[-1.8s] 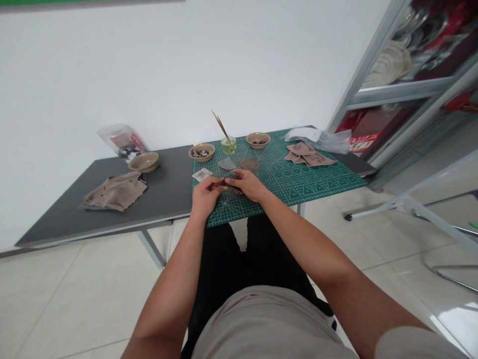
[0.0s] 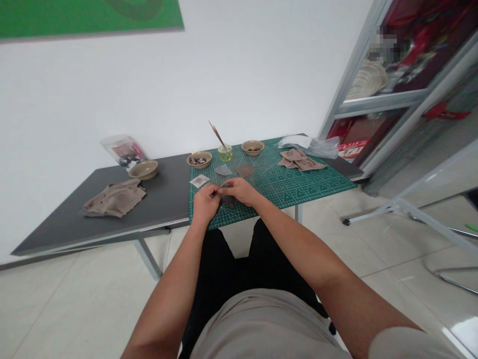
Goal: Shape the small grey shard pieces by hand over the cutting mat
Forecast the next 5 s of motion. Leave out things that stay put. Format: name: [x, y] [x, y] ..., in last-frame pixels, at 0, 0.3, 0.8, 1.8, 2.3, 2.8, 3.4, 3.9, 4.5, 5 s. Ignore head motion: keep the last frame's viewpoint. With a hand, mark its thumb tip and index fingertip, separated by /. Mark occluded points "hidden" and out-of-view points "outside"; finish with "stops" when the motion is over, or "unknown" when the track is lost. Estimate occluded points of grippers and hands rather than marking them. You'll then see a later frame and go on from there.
left hand: [218, 195]/[222, 196] [217, 193]/[219, 195] [218, 194]/[219, 195] [223, 192]/[221, 185] [220, 191]/[221, 186] [221, 193]/[221, 190] [220, 193]/[221, 192] [219, 193]/[220, 194] [220, 193]/[220, 193] [220, 192]/[218, 190]

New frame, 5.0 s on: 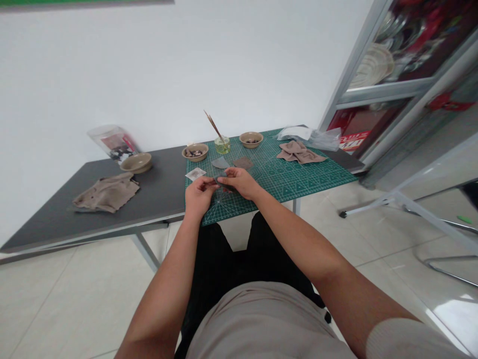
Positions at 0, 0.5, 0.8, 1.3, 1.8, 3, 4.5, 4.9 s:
right hand: [217, 181]/[222, 179] [219, 178]/[223, 178] [219, 178]/[224, 175] [219, 177]/[224, 175] [218, 178]/[218, 178] [217, 178]/[219, 183] [217, 176]/[222, 182] [223, 172]/[224, 173]

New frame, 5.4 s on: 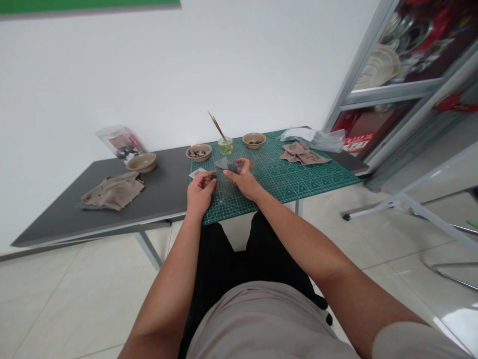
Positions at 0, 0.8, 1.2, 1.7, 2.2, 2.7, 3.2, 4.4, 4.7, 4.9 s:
grey sandpaper piece: [233, 172] [234, 176] [229, 175] [230, 169] [230, 172] [229, 172] [224, 177] stops
left hand: [217, 180]/[216, 174] [216, 178]/[213, 173] [217, 180]/[213, 175] [217, 180]/[214, 176] [219, 180]/[215, 177] [220, 182]/[215, 180] [223, 185]/[220, 180] [222, 185]/[219, 184] [224, 184]/[220, 182] [224, 183]/[221, 181]

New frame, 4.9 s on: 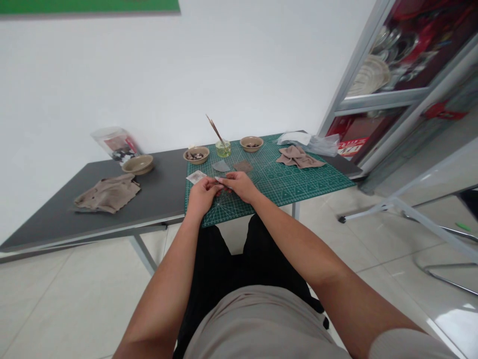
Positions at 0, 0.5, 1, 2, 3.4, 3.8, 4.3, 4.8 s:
left hand: [221, 186]/[219, 184] [220, 186]/[218, 187] [221, 189]/[215, 191] stops

